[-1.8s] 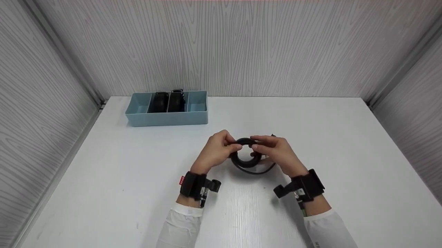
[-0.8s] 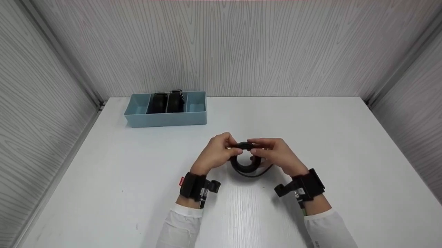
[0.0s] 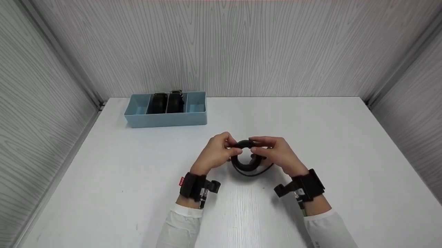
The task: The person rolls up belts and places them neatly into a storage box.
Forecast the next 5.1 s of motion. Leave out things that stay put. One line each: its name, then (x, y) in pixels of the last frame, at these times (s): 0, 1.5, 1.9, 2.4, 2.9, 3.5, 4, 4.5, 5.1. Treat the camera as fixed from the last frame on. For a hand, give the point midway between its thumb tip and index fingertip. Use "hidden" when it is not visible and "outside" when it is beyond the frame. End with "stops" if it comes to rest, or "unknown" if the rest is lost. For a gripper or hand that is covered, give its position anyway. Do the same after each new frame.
black leather belt with buckle: (247, 156) (247, 153) (247, 160) (247, 152) (246, 153) (245, 153) (248, 145) (246, 155) (247, 143)
left hand: (236, 145) (235, 143) (237, 148) (235, 143) (236, 141) (235, 140) (234, 135) (235, 141) (234, 135)
right hand: (247, 141) (250, 138) (248, 143) (251, 137) (250, 138) (249, 139) (255, 131) (249, 138) (255, 128)

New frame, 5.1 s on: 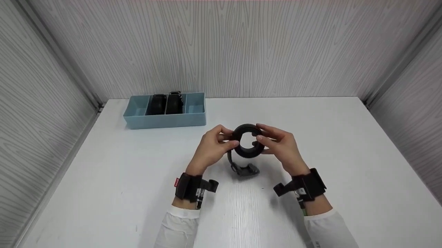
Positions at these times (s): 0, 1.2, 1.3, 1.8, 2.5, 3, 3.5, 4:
black leather belt with buckle: (247, 143) (244, 145) (245, 148) (244, 147) (249, 154) (248, 150) (245, 146) (200, 102)
left hand: (234, 136) (233, 139) (234, 141) (233, 137) (246, 137) (243, 134) (244, 135) (198, 93)
right hand: (254, 129) (252, 133) (250, 136) (250, 135) (245, 137) (248, 134) (246, 133) (253, 129)

